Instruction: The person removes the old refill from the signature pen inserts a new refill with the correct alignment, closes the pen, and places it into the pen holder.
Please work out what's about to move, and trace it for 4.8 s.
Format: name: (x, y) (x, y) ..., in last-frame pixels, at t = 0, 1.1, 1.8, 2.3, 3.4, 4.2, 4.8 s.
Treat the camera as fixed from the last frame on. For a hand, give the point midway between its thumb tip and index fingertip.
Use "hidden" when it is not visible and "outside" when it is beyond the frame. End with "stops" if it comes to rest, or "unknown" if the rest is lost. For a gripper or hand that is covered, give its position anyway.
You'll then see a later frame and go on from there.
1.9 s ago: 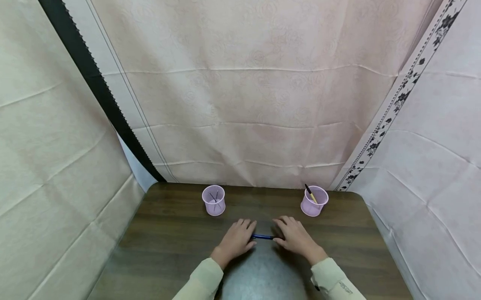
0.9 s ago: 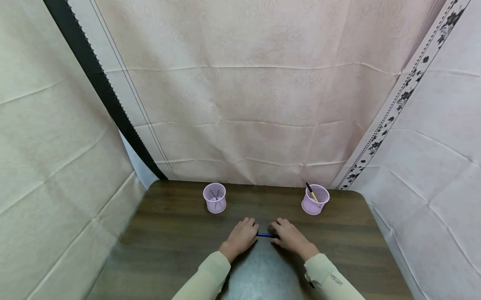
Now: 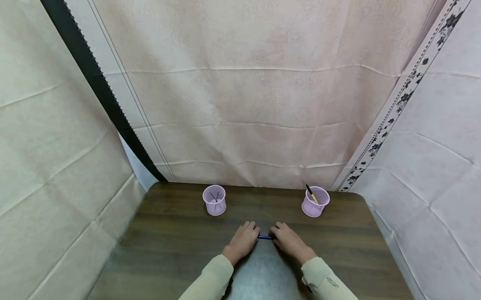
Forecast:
blue pen barrel: (264, 238) (265, 233) (269, 227) (270, 223) (272, 218) stops
black pen grip with refill: (272, 238) (274, 233) (277, 227) (279, 223) (284, 218) (285, 215) (286, 214)
left hand: (256, 234) (258, 232) (260, 227) (261, 222) (263, 217) (267, 215) (267, 214)
right hand: (270, 237) (272, 233) (276, 227) (277, 223) (282, 219) stops

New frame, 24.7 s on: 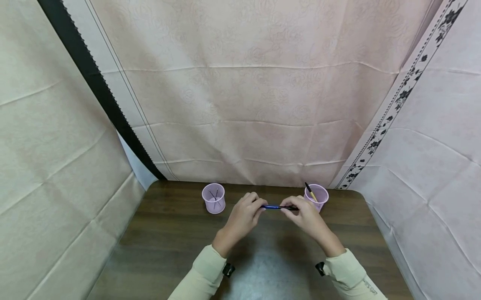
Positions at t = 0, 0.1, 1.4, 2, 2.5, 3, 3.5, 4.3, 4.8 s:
blue pen barrel: (271, 208) (271, 207) (271, 206) (267, 206) (264, 206) (261, 206) (261, 211) (262, 222) (263, 230)
left hand: (265, 207) (265, 207) (266, 206) (262, 206) (259, 207) (256, 207) (256, 212) (258, 223) (258, 232)
right hand: (279, 208) (279, 208) (282, 208) (284, 209) (287, 209) stops

